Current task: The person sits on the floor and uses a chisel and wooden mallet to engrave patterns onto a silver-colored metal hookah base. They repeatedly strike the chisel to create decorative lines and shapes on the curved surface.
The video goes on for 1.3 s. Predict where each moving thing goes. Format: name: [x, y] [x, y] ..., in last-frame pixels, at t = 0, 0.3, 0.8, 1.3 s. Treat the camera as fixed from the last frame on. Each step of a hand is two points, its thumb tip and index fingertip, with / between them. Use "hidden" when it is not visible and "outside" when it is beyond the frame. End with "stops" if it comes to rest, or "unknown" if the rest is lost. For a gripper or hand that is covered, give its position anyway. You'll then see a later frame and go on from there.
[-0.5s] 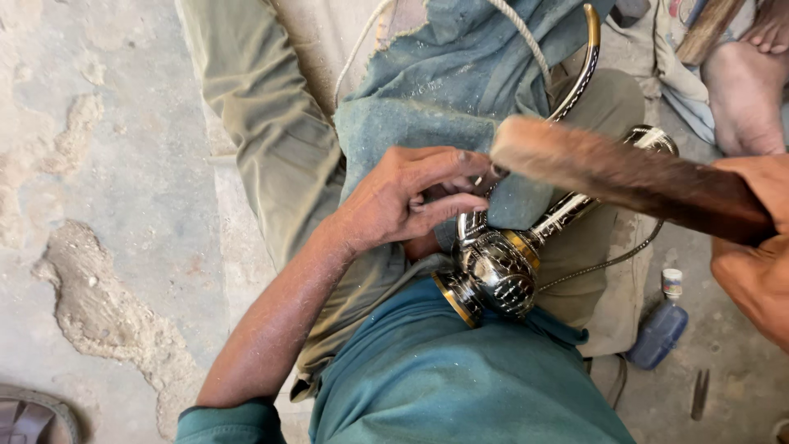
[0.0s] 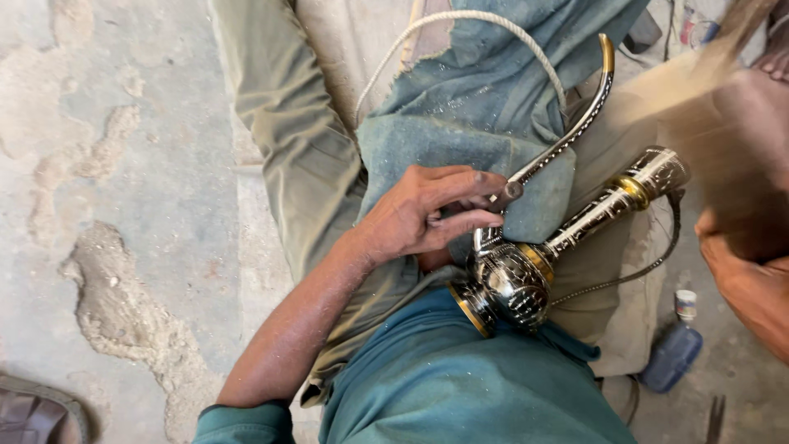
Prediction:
small metal chisel: [504, 195] [497, 196] [488, 213] [490, 215]
left hand: [496, 227]/[507, 188] [490, 228]/[499, 189] [491, 233]/[496, 196] [487, 241]/[491, 205]
right hand: [739, 262]/[711, 230] [755, 261]/[728, 216] unknown

